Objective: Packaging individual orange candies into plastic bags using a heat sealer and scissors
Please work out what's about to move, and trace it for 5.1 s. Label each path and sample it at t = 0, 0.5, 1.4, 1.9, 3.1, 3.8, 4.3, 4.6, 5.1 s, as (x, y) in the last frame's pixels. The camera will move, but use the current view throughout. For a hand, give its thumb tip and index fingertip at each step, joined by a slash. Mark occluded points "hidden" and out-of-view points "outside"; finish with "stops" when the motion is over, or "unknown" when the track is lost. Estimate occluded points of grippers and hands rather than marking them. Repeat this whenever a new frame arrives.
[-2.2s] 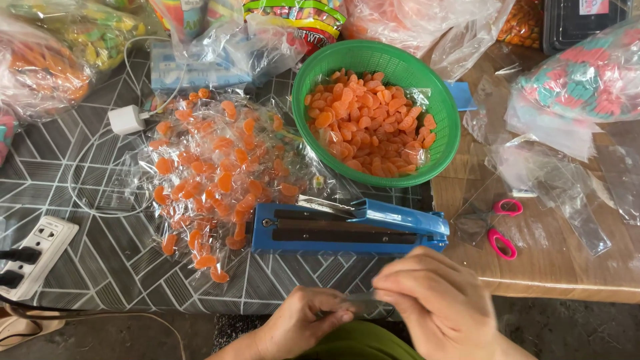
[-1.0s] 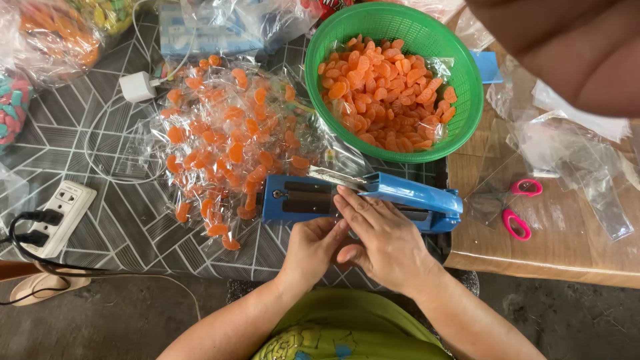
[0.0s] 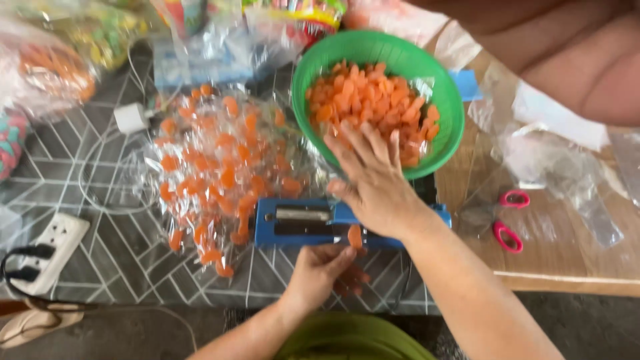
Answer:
clear plastic sleeve with candies: (353, 247) (355, 243) (354, 244) (353, 240) (350, 238) (350, 237) (342, 244) (351, 237) (350, 234)
left hand: (353, 246)/(366, 251) (356, 241)/(364, 246) (359, 237)/(361, 243) (356, 237)/(365, 245) (356, 240)/(358, 250) (349, 232)/(358, 247) (345, 235)/(357, 249) (345, 234)/(363, 242) (342, 229)/(351, 246)
right hand: (330, 181)/(327, 133) (325, 180)/(325, 138) (319, 181)/(335, 130) (322, 178)/(335, 131) (347, 164)/(356, 120) (381, 239)/(355, 213) (364, 236)/(334, 214) (406, 245)/(370, 216) (403, 245)/(369, 215)

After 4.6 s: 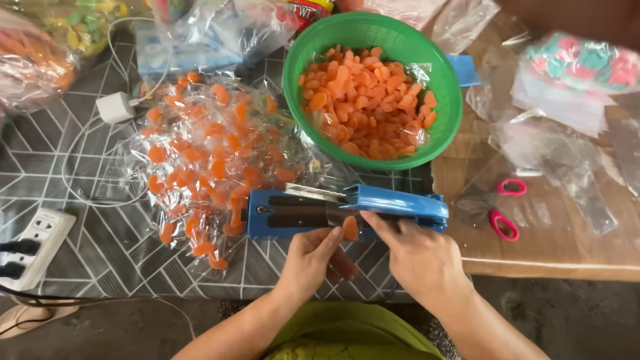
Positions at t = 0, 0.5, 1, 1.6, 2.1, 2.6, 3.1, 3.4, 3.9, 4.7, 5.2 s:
clear plastic sleeve with candies: (347, 233) (346, 230) (347, 233) (357, 238) (358, 239) (362, 240) (350, 237) stops
left hand: (341, 231)/(359, 238) (338, 226)/(347, 243) (336, 233)/(350, 245) (345, 244)/(356, 257) (347, 244)/(355, 256) (350, 246)/(361, 255) (340, 240)/(349, 254) (337, 238)/(343, 256) (338, 239)/(347, 256) (347, 238)/(355, 253) (348, 238)/(355, 254)
right hand: (403, 241)/(367, 211) (400, 241)/(366, 211) (387, 246)/(379, 233) (348, 175)/(343, 114) (326, 177)/(324, 128) (323, 178)/(319, 132) (326, 169)/(321, 127) (324, 179)/(322, 134) (322, 174)/(318, 134) (322, 173)/(329, 126) (327, 168)/(330, 125)

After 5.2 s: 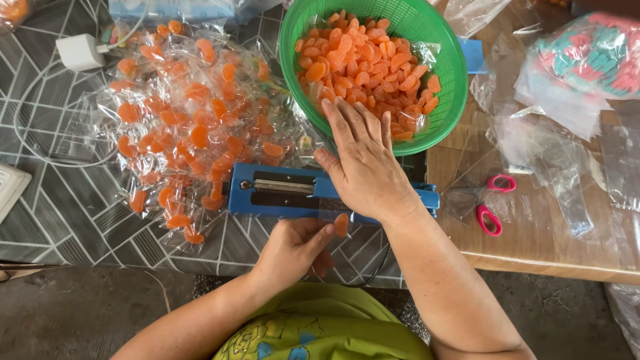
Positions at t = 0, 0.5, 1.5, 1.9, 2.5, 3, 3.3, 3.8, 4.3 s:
blue heat sealer: (333, 193) (333, 195) (350, 205) (341, 200) stops
left hand: (335, 226)/(340, 243) (338, 229)/(343, 235) (344, 236)/(344, 239) (340, 233)/(346, 242) (335, 225)/(341, 245) (337, 229)/(345, 247) (343, 226)/(337, 254) (340, 245)/(347, 259) (341, 246)/(336, 256)
right hand: (319, 151)/(326, 103) (317, 153)/(325, 104) (319, 157)/(333, 103) (382, 164)/(396, 132) (356, 231)/(336, 196) (386, 233)/(363, 201) (385, 234)/(360, 200) (370, 238)/(352, 235) (352, 241)/(345, 246)

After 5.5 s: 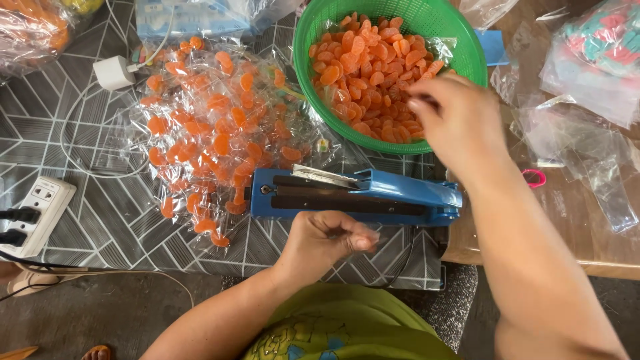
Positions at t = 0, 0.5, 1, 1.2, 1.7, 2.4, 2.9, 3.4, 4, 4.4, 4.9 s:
clear plastic sleeve with candies: (364, 240) (362, 231) (373, 238) (374, 238) (374, 228) (377, 223) (375, 232) (377, 235) (378, 232) stops
orange jelly candy: hidden (410, 141) (393, 242) (391, 240) (352, 236) (407, 231) (399, 232) (396, 228) (410, 224) (401, 224) (384, 230)
left hand: (369, 242)/(370, 235) (365, 238)/(364, 234) (385, 249)/(381, 245) (386, 249)/(383, 242) (385, 242)/(384, 230) (380, 242)/(377, 226) (383, 247)/(380, 234) (386, 247)/(383, 235) (385, 243)/(377, 227) (386, 247)/(377, 225) (389, 250)/(380, 224)
right hand: (411, 107)/(407, 97) (420, 134)/(414, 131) (404, 240)/(401, 234) (402, 240)/(392, 236) (394, 245)/(390, 219) (413, 234)/(407, 230) (436, 223)/(403, 227) (411, 221)/(403, 225) (443, 211)/(423, 225) (426, 214)/(411, 225) (404, 223)/(404, 216)

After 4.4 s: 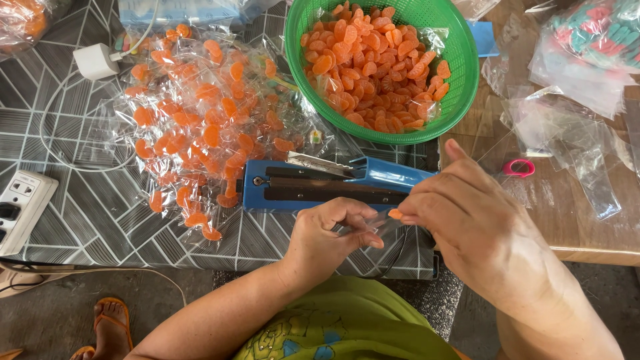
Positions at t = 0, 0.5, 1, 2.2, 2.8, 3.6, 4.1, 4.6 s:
clear plastic sleeve with candies: (374, 226) (375, 221) (371, 238) (332, 217) (347, 216) stops
orange jelly candy: (396, 214) (378, 221) (356, 243) (331, 220) (345, 204) stops
left hand: (381, 238)/(371, 216) (383, 241)/(375, 215) (382, 263)/(386, 218) (342, 232)/(344, 237) (346, 215)/(355, 225) (350, 217)/(357, 225) (356, 228)/(359, 225) (358, 230)/(362, 220)
right hand: (421, 204)/(407, 215) (399, 212)/(399, 206) (400, 245)/(395, 243) (323, 273)/(330, 196) (402, 158)/(402, 118) (328, 142)/(331, 95) stops

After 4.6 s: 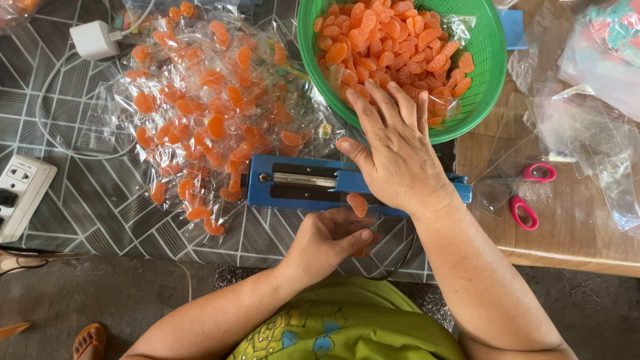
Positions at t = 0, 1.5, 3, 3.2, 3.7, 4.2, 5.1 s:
clear plastic sleeve with candies: (359, 217) (358, 218) (358, 215) (369, 206) (364, 220) (362, 228) (361, 229)
orange jelly candy: (357, 204) (358, 205) (360, 202) (370, 202) (362, 205) (361, 215) (362, 215)
left hand: (370, 232)/(373, 221) (362, 222)/(368, 224) (366, 213)/(361, 231) (369, 217)/(363, 223) (354, 224)/(365, 226) (352, 227)/(365, 229) (361, 233)/(367, 226)
right hand: (340, 141)/(349, 92) (405, 141)/(410, 113) (406, 217)/(380, 193) (412, 220)/(387, 198) (438, 137)/(431, 128) (377, 133)/(375, 77) (346, 137)/(355, 93)

